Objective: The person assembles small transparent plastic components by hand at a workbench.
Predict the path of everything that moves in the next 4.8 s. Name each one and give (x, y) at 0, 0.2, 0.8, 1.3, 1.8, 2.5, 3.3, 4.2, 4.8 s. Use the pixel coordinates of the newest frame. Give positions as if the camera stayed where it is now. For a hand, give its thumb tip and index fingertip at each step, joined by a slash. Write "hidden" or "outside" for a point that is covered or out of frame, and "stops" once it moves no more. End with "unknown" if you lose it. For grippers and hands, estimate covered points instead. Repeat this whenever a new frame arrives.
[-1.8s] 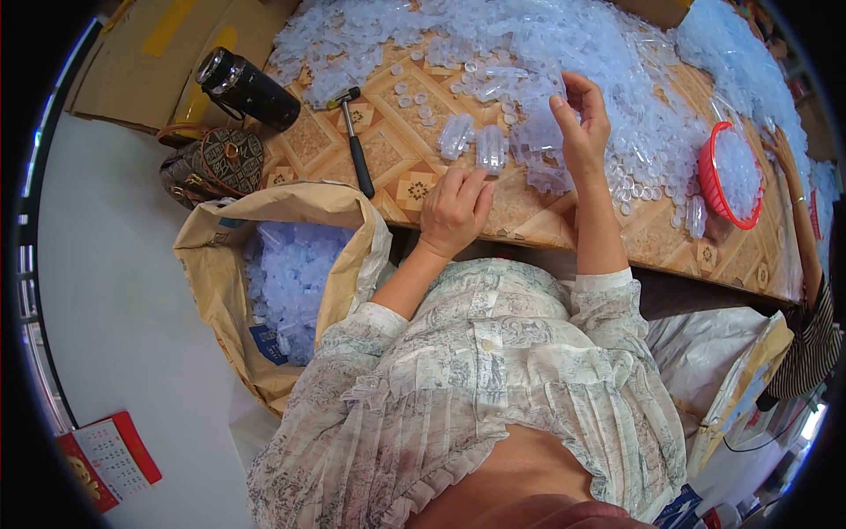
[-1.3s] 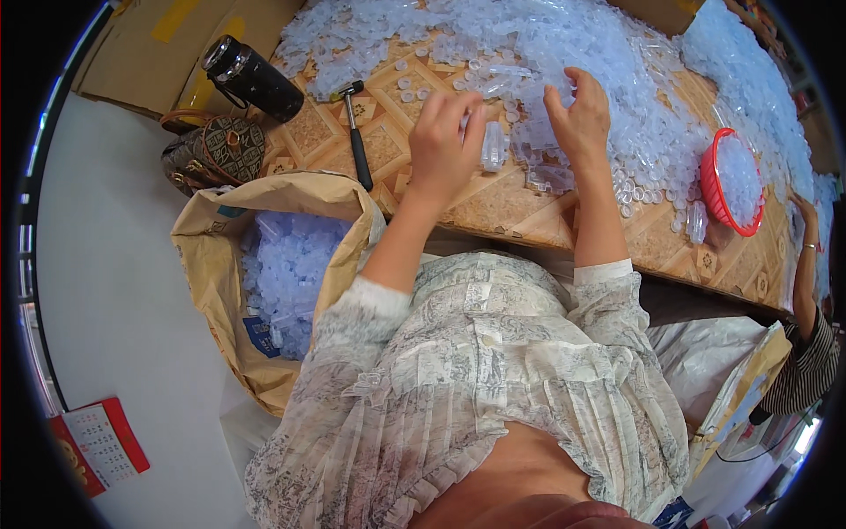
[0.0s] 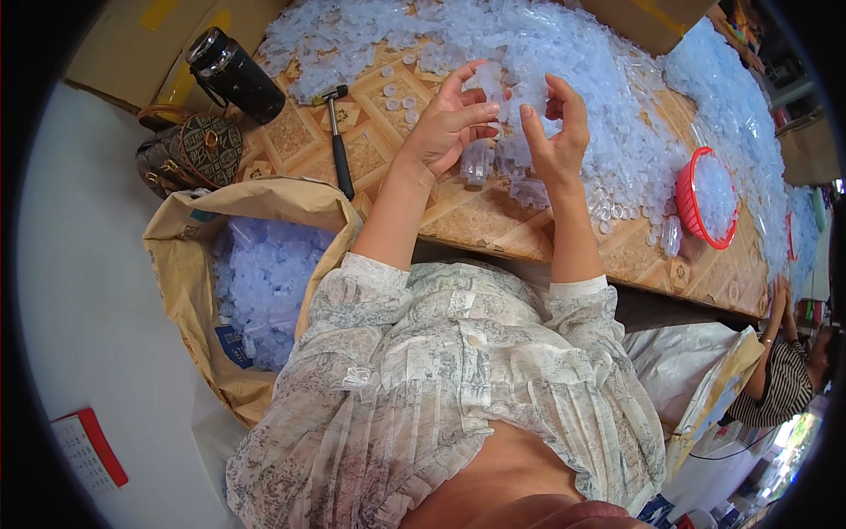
clear plastic housing half: (535, 95) (518, 101) (545, 93) (545, 93) (539, 96) (542, 93) (534, 79) (522, 83) (521, 86)
clear plastic housing half: hidden hidden hidden hidden hidden (487, 55) (488, 68) (505, 75) (512, 86)
clear plastic shell piece: (488, 87) (499, 90) (501, 83) (487, 109) stops
left hand: (495, 106)/(491, 72) (502, 108)/(495, 66) (516, 102)/(502, 73) (440, 68)/(425, 43) (450, 69)/(429, 49) (480, 34)/(505, 37) (481, 59)/(472, 50) (492, 84)/(502, 51) (494, 81)/(501, 74)
right hand: (523, 110)/(547, 81) (507, 117)/(525, 83) (532, 107)/(553, 80) (537, 106)/(555, 83) (531, 109)/(548, 84) (533, 108)/(554, 83) (550, 84)/(534, 77) (544, 83)/(514, 75) (533, 91)/(528, 63)

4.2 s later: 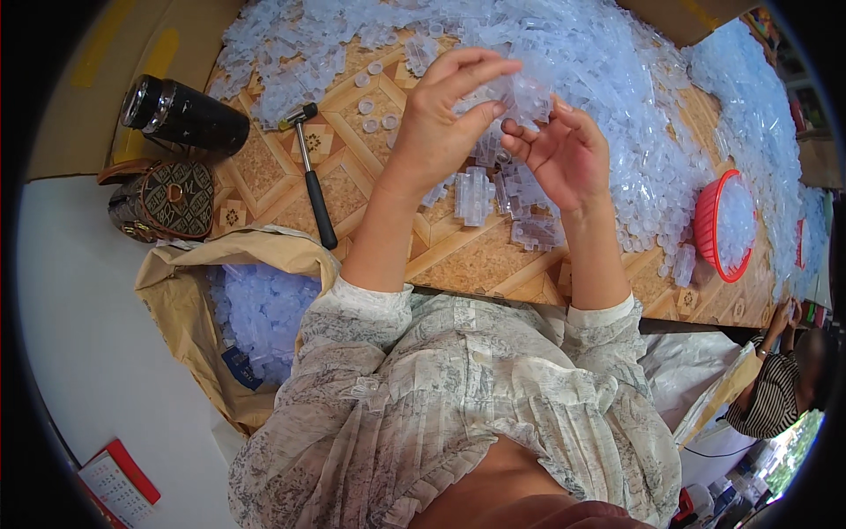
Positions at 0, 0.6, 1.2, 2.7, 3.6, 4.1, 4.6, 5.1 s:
clear plastic housing half: (531, 101) (530, 111) (527, 109) (499, 102) (492, 101) (491, 105) (505, 97) (494, 107)
clear plastic housing half: (510, 95) (520, 111) (513, 109) (469, 98) (483, 102) stops
left hand: (493, 106)/(507, 62) (496, 106)/(505, 89) (506, 118)/(501, 88) (439, 87)/(448, 69) (447, 89)/(471, 77) (456, 93)/(471, 76) (456, 95)/(467, 70) (469, 105)/(472, 72)
right hand: (561, 104)/(521, 88) (548, 124)/(541, 77) (545, 112)/(531, 77) (523, 117)/(535, 87) (520, 108)/(486, 82) (501, 127)/(503, 95) (505, 121)/(525, 92) (489, 142)/(499, 93)

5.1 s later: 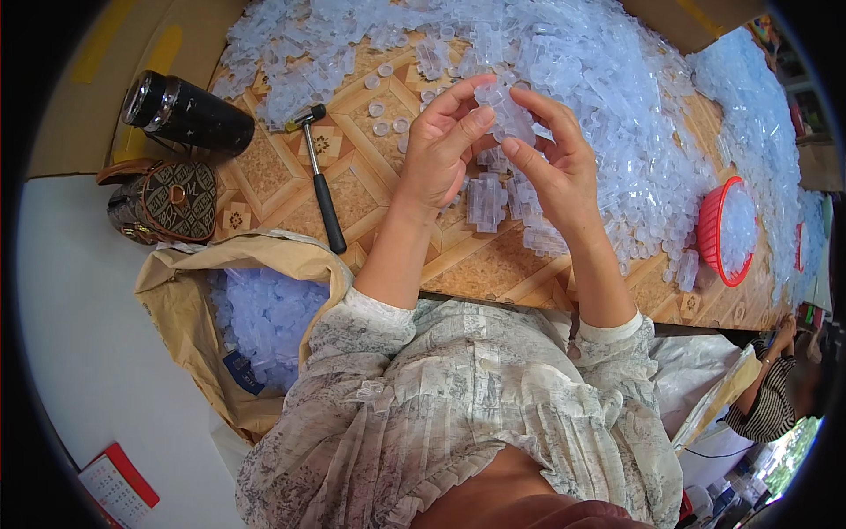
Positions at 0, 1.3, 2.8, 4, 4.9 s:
clear plastic housing half: (510, 114) (510, 116) (449, 108) (470, 125) (494, 139)
clear plastic housing half: (500, 111) (503, 113) (446, 108) (466, 125) (491, 139)
left hand: (486, 111)/(488, 77) (496, 112)/(493, 84) (407, 74)/(457, 63) (432, 79)/(474, 90) (506, 114)/(495, 106)
right hand: (505, 148)/(515, 99) (504, 147)/(520, 95) (515, 71)/(513, 67) (493, 123)/(482, 118) (506, 74)/(477, 96)

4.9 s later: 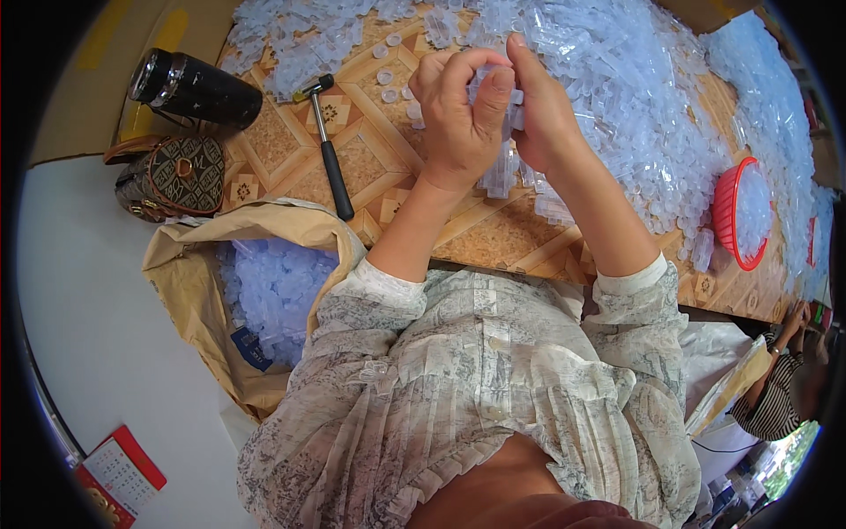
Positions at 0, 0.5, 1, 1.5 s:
assembled clear plastic component: (500, 171) (500, 171) (486, 165) (486, 124)
assembled clear plastic component: hidden hidden (451, 141) (458, 123)
left hand: (512, 72)/(502, 67) (509, 75)/(499, 70) (464, 152)/(424, 121) (460, 122)/(461, 120)
right hand: (512, 37)/(485, 61) (500, 43)/(473, 67) (479, 190)/(498, 141) (482, 155)/(494, 117)

